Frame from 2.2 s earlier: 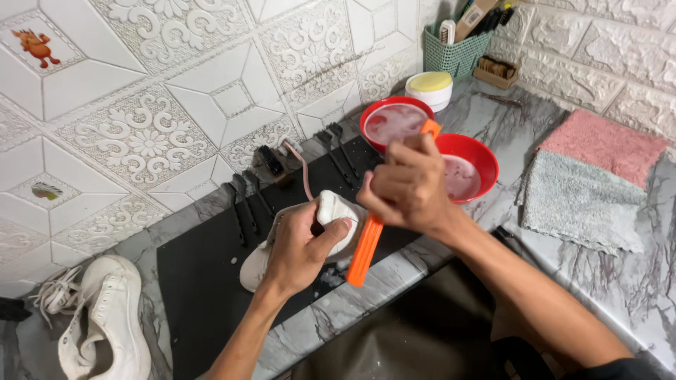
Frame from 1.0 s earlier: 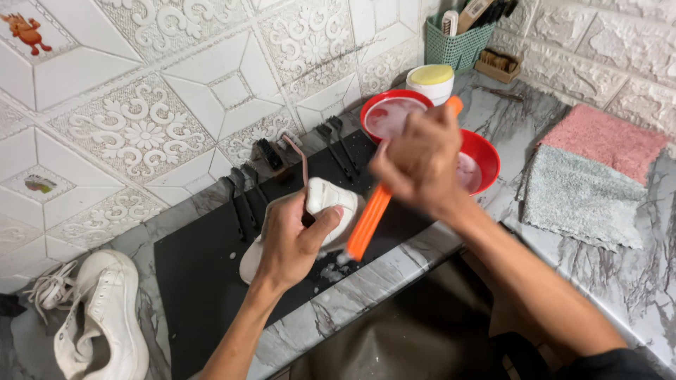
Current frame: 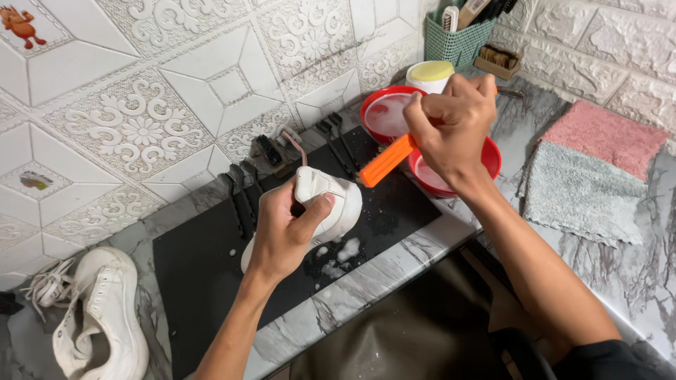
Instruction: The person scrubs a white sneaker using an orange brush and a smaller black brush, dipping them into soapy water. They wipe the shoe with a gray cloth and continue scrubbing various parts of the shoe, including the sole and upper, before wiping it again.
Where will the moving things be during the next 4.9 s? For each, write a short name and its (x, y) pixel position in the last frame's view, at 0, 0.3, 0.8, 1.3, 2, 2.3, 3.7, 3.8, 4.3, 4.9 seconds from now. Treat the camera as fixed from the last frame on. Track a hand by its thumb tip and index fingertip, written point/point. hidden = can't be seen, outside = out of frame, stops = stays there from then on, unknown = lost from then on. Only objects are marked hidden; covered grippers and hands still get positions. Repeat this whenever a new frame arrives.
white sneaker: (317, 214) (314, 211) (309, 221) (307, 220) (261, 210) (263, 197) (309, 234) (310, 231) (308, 235) (217, 203)
orange brush: (425, 137) (429, 137) (387, 185) (428, 111) (418, 107) (427, 110) (387, 151) (396, 127) (384, 124) (326, 118)
left hand: (334, 194)/(325, 208) (333, 190)/(325, 201) (338, 209)/(323, 226) (329, 206)/(313, 221) (262, 202)/(261, 200) (267, 212)/(256, 205) (335, 189)/(333, 187) (330, 185)/(328, 183) (326, 189)/(324, 189) (171, 152)/(179, 162)
right hand: (420, 97)/(438, 136) (421, 102)/(442, 141) (361, 153)/(394, 189) (411, 70)/(426, 114) (421, 110)/(421, 103) (439, 120)/(440, 112) (371, 130)/(393, 148) (384, 100)/(404, 124) (372, 96)/(395, 123) (345, 123)/(347, 116)

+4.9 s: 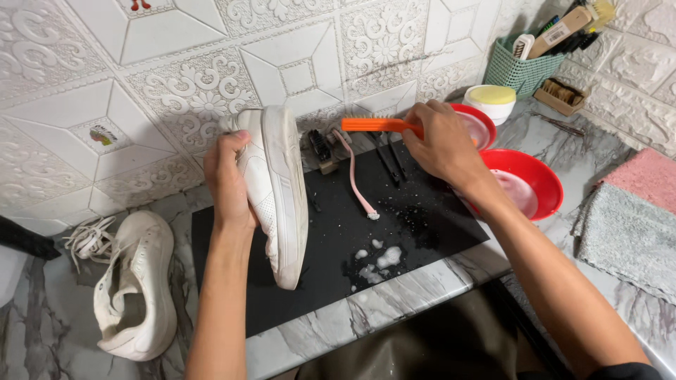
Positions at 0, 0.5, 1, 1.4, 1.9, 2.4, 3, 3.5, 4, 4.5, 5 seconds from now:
white sneaker: (275, 190) (249, 190) (302, 198) (336, 211) (357, 223) (358, 222) (357, 225) (361, 225) (357, 223) (354, 221) (333, 173)
orange brush: (393, 126) (375, 170) (374, 152) stops
small black brush: (305, 177) (305, 177) (414, 166) (521, 155) (503, 179) (454, 184) (464, 175) (460, 176) (458, 180) (457, 173) (527, 136)
left hand: (244, 133)/(247, 144) (214, 134)/(219, 139) (306, 164)/(298, 171) (359, 193)/(347, 193) (391, 206)/(364, 216) (391, 207)/(376, 211) (397, 209)/(383, 212) (400, 212)/(387, 211) (393, 208)/(381, 210) (388, 206)/(377, 205) (312, 152)/(316, 159)
right hand: (406, 134)/(408, 127) (362, 145)/(377, 149) (317, 160)/(327, 155) (548, 166)/(532, 152) (521, 190)/(511, 177) (439, 197)/(444, 191) (441, 190)/(459, 181) (439, 191)/(460, 180) (434, 192)/(456, 185) (433, 183)/(459, 177) (524, 149)/(527, 133)

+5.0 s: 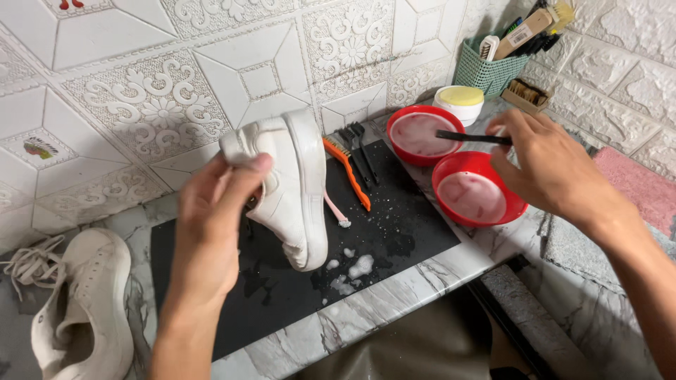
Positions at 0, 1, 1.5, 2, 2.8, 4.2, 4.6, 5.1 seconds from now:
white sneaker: (287, 188) (319, 150) (346, 188) (348, 178) (335, 169) (329, 189) (336, 193) (353, 197)
small black brush: (491, 139) (451, 183) (434, 216) (414, 253) (415, 252) (496, 170) (473, 182) (437, 224)
left hand: (262, 165)/(268, 173) (338, 178)/(337, 168) (364, 223)/(355, 221) (368, 242)/(355, 235) (351, 214)/(325, 233) (348, 231)/(344, 235) (363, 236)/(359, 229) (379, 257)/(353, 262)
right hand: (489, 152)/(492, 135) (445, 205)/(448, 188) (398, 241)/(415, 234) (394, 248)/(373, 251) (389, 276)/(391, 246) (506, 173)/(484, 167) (453, 211)/(471, 187) (402, 258)/(420, 233)

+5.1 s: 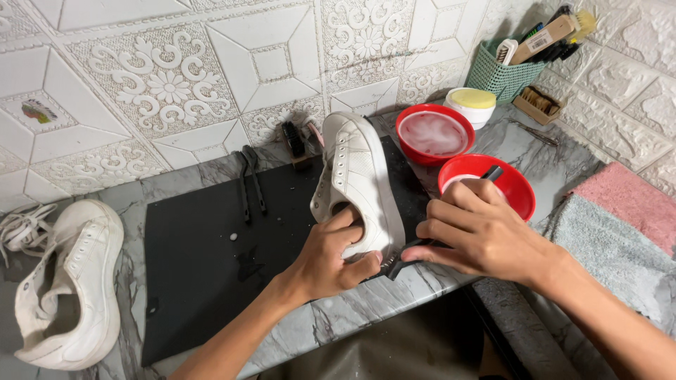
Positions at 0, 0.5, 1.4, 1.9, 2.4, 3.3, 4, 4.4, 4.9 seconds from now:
white sneaker: (359, 190) (360, 184) (321, 150) (329, 161) (361, 184) (363, 187) (347, 170) (358, 176) (368, 180)
small black brush: (444, 224) (442, 221) (506, 156) (507, 166) (445, 211) (433, 227) (448, 206) (442, 224) (436, 233)
left hand: (380, 253)/(353, 256) (381, 254)/(349, 260) (369, 234)/(340, 257) (355, 218)/(345, 223) (365, 248)/(348, 250) (371, 250)/(364, 251) (365, 236)/(348, 241) (369, 245)/(357, 247) (374, 256)/(358, 258)
right hand: (405, 255)/(425, 232) (404, 254)/(424, 231) (509, 168)/(496, 151) (516, 181)/(496, 162) (431, 247)/(418, 230) (415, 267)/(402, 252) (423, 238)/(418, 221) (411, 261)/(404, 244) (426, 272)/(401, 256)

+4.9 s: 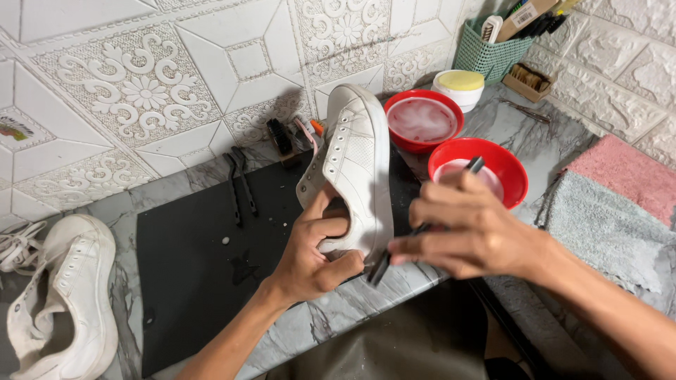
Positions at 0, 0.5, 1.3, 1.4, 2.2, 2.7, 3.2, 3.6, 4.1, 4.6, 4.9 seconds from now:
white sneaker: (352, 174) (358, 177) (341, 174) (329, 177) (328, 179) (353, 183) (350, 181) (329, 174) (324, 173) (329, 177) (336, 181)
small black brush: (423, 224) (430, 220) (508, 117) (518, 121) (486, 157) (459, 193) (448, 193) (503, 122) (494, 156) (493, 141) (444, 209)
left hand: (363, 252)/(347, 255) (363, 259)/(364, 255) (349, 230)/(344, 222) (333, 226)/(325, 220) (348, 229)/(342, 192) (371, 264)/(363, 236) (365, 262)/(353, 243) (352, 230)/(340, 210) (348, 228)/(338, 198) (350, 229)/(344, 197) (354, 236)/(344, 219)
right hand: (414, 265)/(389, 250) (411, 264)/(395, 247) (481, 132)/(492, 112) (509, 137)/(508, 113) (459, 193)/(464, 171) (426, 234)/(435, 201) (419, 233)/(425, 202) (470, 141)/(486, 121) (496, 162)/(488, 157) (488, 164)/(473, 146) (415, 241)/(409, 228)

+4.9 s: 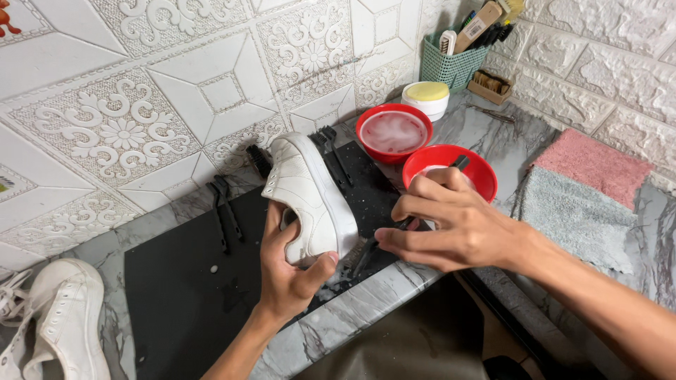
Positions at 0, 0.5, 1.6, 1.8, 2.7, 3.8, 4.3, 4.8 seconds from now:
small black brush: (412, 216) (412, 195) (461, 157) (404, 221) (422, 218) (397, 243) (401, 238) (436, 184)
left hand: (332, 252)/(321, 236) (329, 251)/(323, 221) (321, 243)/(326, 218) (331, 243)/(333, 225) (339, 253)/(341, 222) (343, 254)/(318, 250) (338, 254)/(317, 252) (339, 256)/(337, 236)
right hand: (389, 250)/(381, 238) (393, 220)/(394, 210) (458, 174)/(453, 170) (404, 239)/(378, 239) (386, 242)/(384, 243) (361, 264)/(378, 261) (366, 260)/(366, 254) (392, 208)/(405, 205)

